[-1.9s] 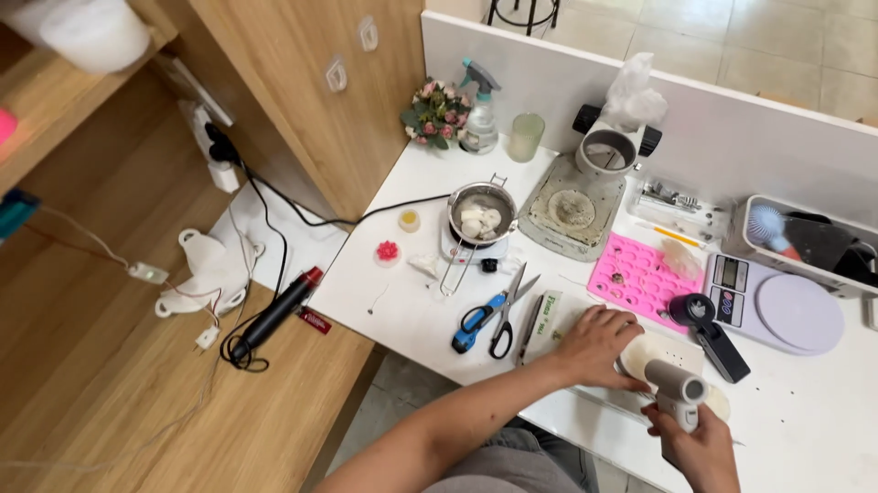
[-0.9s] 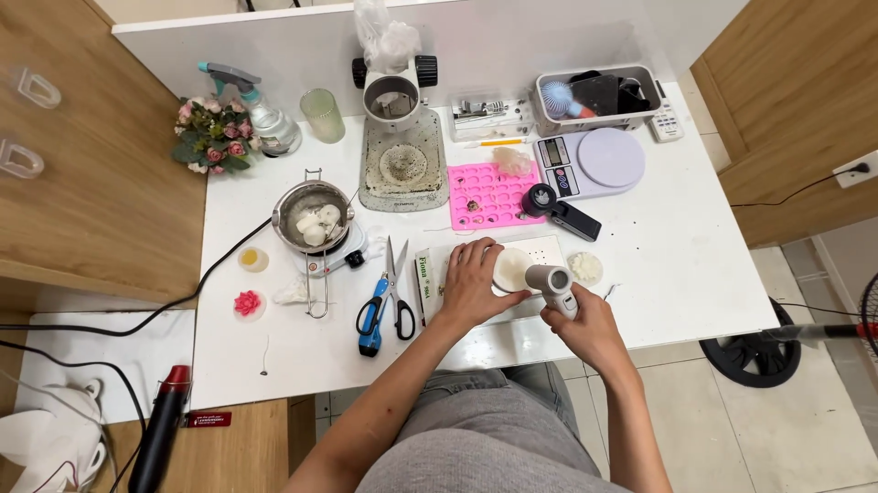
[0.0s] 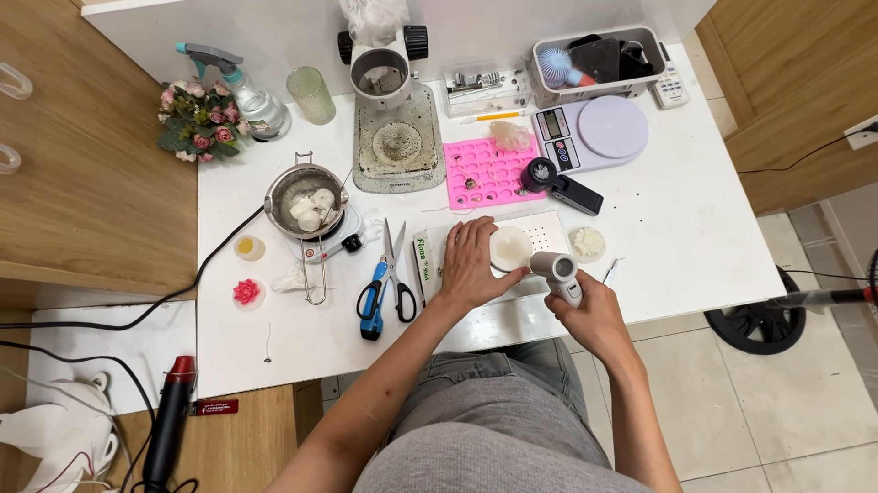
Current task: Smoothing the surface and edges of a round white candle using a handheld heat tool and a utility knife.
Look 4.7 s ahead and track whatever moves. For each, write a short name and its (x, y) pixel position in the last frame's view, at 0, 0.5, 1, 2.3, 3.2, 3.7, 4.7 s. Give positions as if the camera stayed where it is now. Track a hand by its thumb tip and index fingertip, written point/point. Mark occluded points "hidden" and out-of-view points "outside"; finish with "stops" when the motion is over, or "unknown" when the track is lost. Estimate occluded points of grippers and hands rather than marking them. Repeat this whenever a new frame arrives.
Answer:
left hand: (528, 275)/(492, 223) (527, 276)/(490, 217) (531, 275)/(491, 226) (526, 313)/(525, 260) (522, 289)/(521, 240) (519, 280)/(499, 217) (524, 271)/(519, 228)

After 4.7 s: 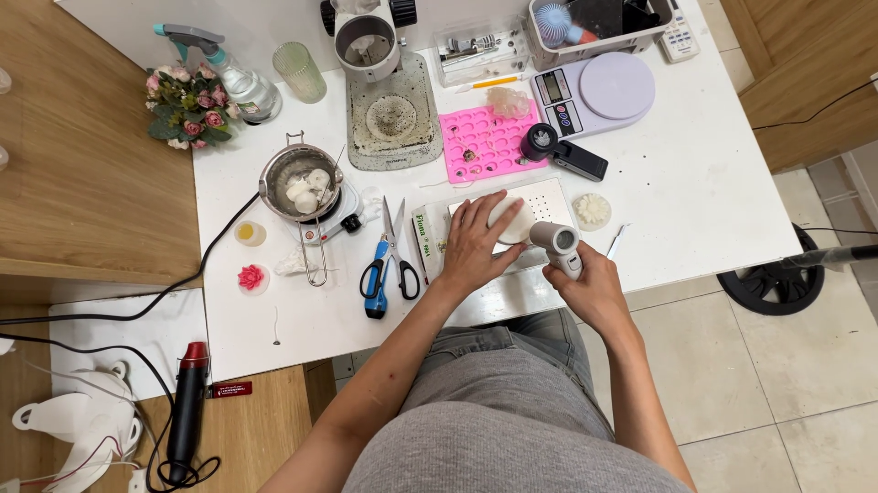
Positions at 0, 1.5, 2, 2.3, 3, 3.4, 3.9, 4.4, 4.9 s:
gray handheld heat tool: (558, 246) (556, 246) (553, 248) (556, 247) (556, 245) (555, 246) (557, 245) (571, 224) (551, 207)
round white candle: (512, 220) (508, 220) (509, 221) (509, 221) (509, 222) (509, 220) (509, 220) (503, 221) (491, 214)
left hand: (527, 248)/(521, 204) (522, 245)/(496, 193) (524, 246)/(496, 198) (526, 245)/(496, 198) (526, 246)/(496, 197) (527, 246)/(496, 197) (528, 246)/(496, 197) (527, 244)/(490, 199) (460, 236)/(442, 229)
right hand: (549, 270)/(556, 247) (547, 269)/(554, 246) (545, 272)/(550, 250) (545, 272)/(551, 251) (545, 272)/(551, 249) (548, 271)/(553, 248) (548, 271)/(551, 247) (562, 235)/(576, 228) (550, 207)/(561, 200)

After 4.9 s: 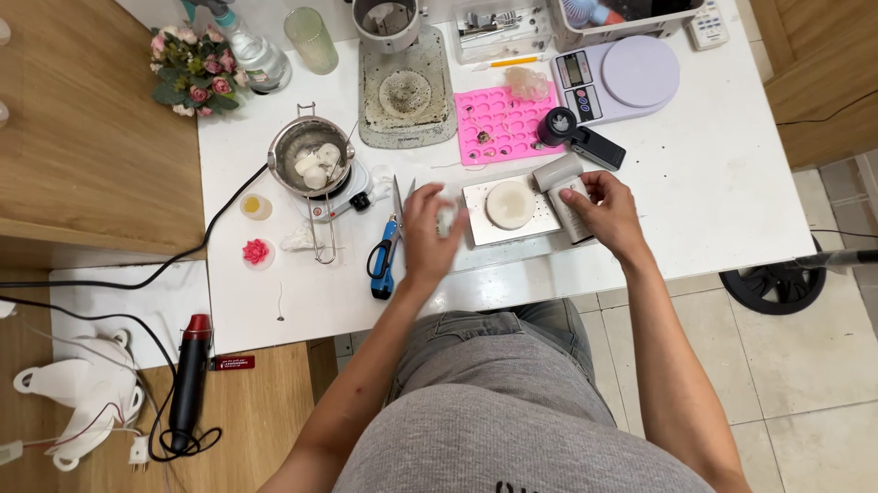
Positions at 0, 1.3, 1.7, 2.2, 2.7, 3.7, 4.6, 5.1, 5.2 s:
blue utility knife: (386, 257) (399, 226) (380, 239) (388, 256) (484, 231) (516, 220) (491, 260) (500, 265) (512, 265)
left hand: (468, 217)/(450, 209) (420, 238)/(398, 216) (394, 255)/(374, 237) (390, 257)/(384, 248) (488, 279)/(491, 210) (522, 278)/(507, 198) (468, 201)/(468, 179) (300, 124)/(302, 124) (299, 137)/(289, 147)
right hand: (563, 191)/(574, 184) (572, 191)/(583, 183) (572, 194)/(585, 184) (617, 184)/(621, 181) (496, 246)/(486, 219) (520, 235)/(506, 228) (496, 256)/(482, 251) (507, 261)/(494, 270) (519, 261)/(503, 265)

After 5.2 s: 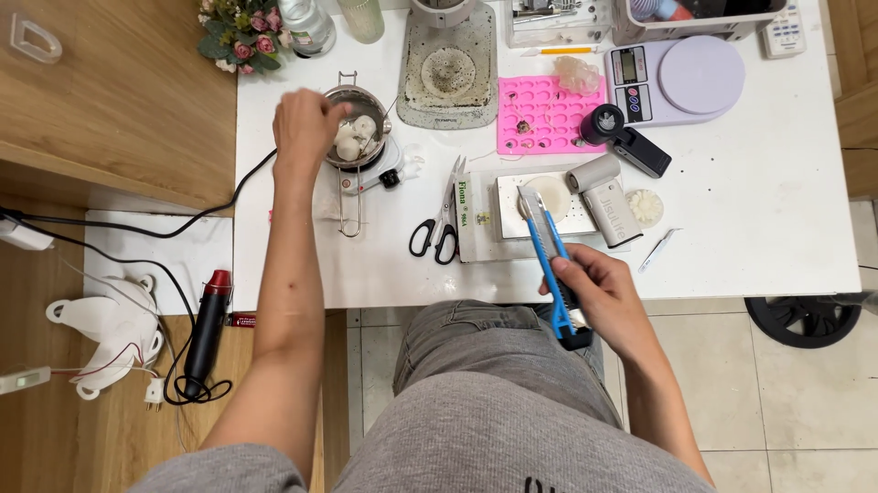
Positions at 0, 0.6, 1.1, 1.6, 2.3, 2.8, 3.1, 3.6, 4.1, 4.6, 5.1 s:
blue utility knife: (554, 267) (604, 284) (581, 271) (574, 272) (588, 274) (567, 274) (568, 276) (573, 276) (580, 275) stops
left hand: (344, 107)/(332, 117) (542, 234)/(546, 156) (546, 234)/(527, 167) (532, 233)/(529, 173) (538, 236)/(533, 174) (527, 241)/(531, 175) (525, 242)/(531, 178) (528, 241)/(532, 179) stops
right hand: (558, 261)/(540, 263) (597, 303)/(601, 272) (573, 296)/(583, 264) (572, 294)/(581, 260) (583, 296)/(584, 262) (569, 301)/(577, 268) (571, 303)/(577, 271) (575, 303)/(582, 270) (581, 300)/(589, 269) stops

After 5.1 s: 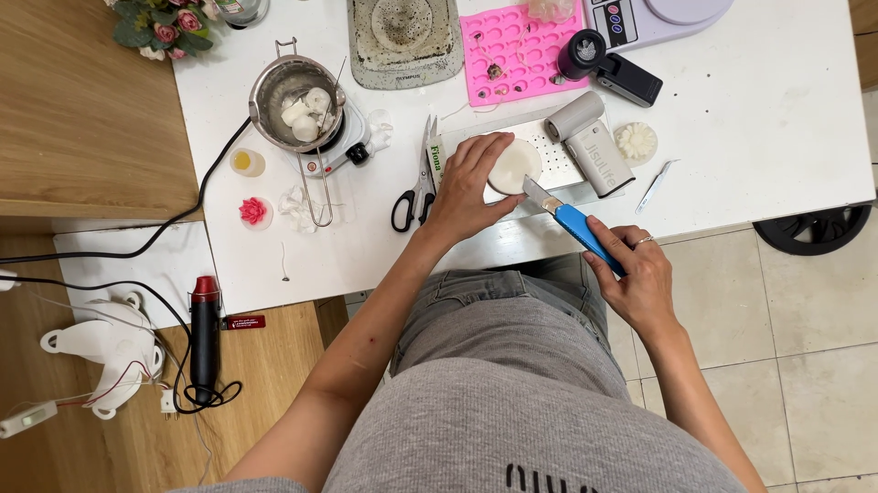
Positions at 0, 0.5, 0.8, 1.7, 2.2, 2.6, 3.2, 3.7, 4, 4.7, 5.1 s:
blue utility knife: (579, 229) (583, 225) (584, 221) (600, 214) (587, 224) (579, 222) (583, 217) (578, 213) (578, 211) (580, 202) (583, 191)
left hand: (521, 201)/(510, 134) (520, 202)/(510, 136) (520, 202)/(511, 136) (512, 205)/(515, 130) (513, 195)/(514, 115) stops
right hand: (584, 255)/(588, 222) (588, 250)/(591, 216) (590, 246)/(594, 212) (604, 240)/(611, 205) (593, 251)/(596, 216) (587, 248)/(586, 213) (590, 242)/(591, 208) (586, 240)/(586, 205) (586, 239)/(587, 204) (588, 229)/(591, 194) (587, 221)/(593, 186)

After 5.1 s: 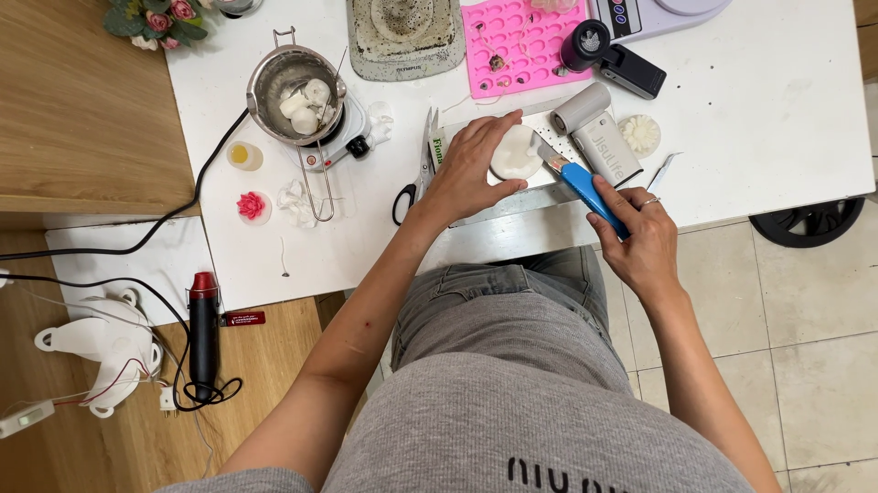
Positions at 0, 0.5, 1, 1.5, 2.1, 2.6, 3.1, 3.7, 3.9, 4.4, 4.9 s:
blue utility knife: (584, 186) (585, 194) (629, 186) (623, 193) (617, 194) (615, 198) (610, 197) (600, 203) (591, 216) (580, 221) (551, 215)
left hand: (522, 189)/(518, 111) (531, 155)/(523, 151) (327, 78)/(318, 86) (376, 158)/(377, 156) (435, 264)/(449, 258) (431, 259)/(432, 257) (337, 143)/(343, 137) (419, 118)/(411, 101) (533, 191)/(505, 107) (525, 192)/(517, 100) (525, 192)/(501, 111)
right hand: (588, 217)/(595, 181) (585, 228)/(598, 188) (620, 221)/(643, 180) (614, 226)/(640, 187) (611, 230)/(633, 188) (610, 232)/(631, 192) (606, 233)/(626, 191) (600, 238)/(621, 198) (590, 246)/(605, 205) (584, 250)/(596, 210) (557, 244)/(562, 207)

